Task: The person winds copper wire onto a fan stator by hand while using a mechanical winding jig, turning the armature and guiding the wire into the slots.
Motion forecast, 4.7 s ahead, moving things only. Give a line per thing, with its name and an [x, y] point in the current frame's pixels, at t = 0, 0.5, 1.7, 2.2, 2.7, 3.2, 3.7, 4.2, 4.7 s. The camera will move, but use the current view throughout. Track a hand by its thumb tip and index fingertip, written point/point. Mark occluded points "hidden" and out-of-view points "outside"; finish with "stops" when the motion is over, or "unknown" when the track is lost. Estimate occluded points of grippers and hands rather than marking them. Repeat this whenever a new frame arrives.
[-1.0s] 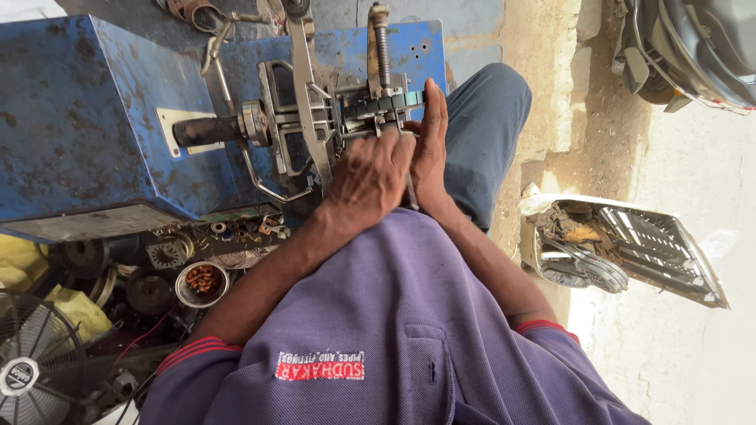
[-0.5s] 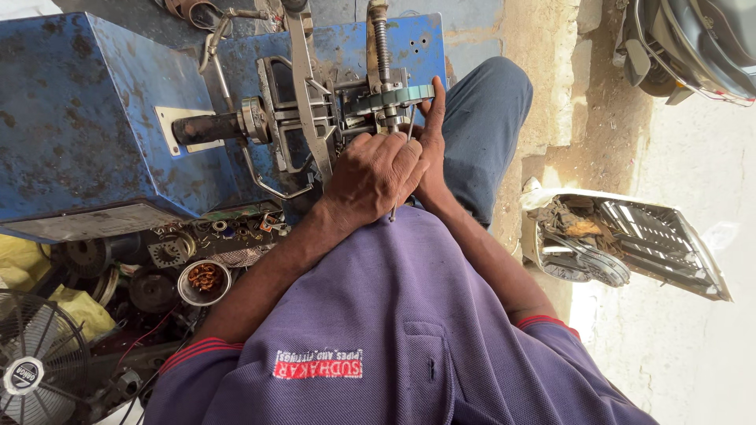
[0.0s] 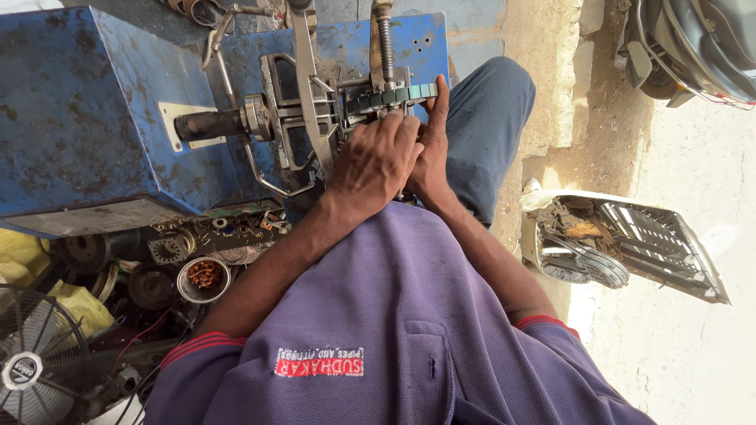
thin metal T-handle wrench: [402, 153] [418, 158] [400, 158] [402, 151] [400, 160] [399, 156] [407, 175] [397, 157] [402, 152]
left hand: [422, 150]/[411, 124] [414, 164]/[414, 159] [420, 144]/[403, 141] [431, 146]/[408, 125] [432, 158]/[398, 163] [431, 152]/[403, 151] [427, 166]/[403, 172] [428, 150]/[400, 155] [423, 152]/[401, 149]

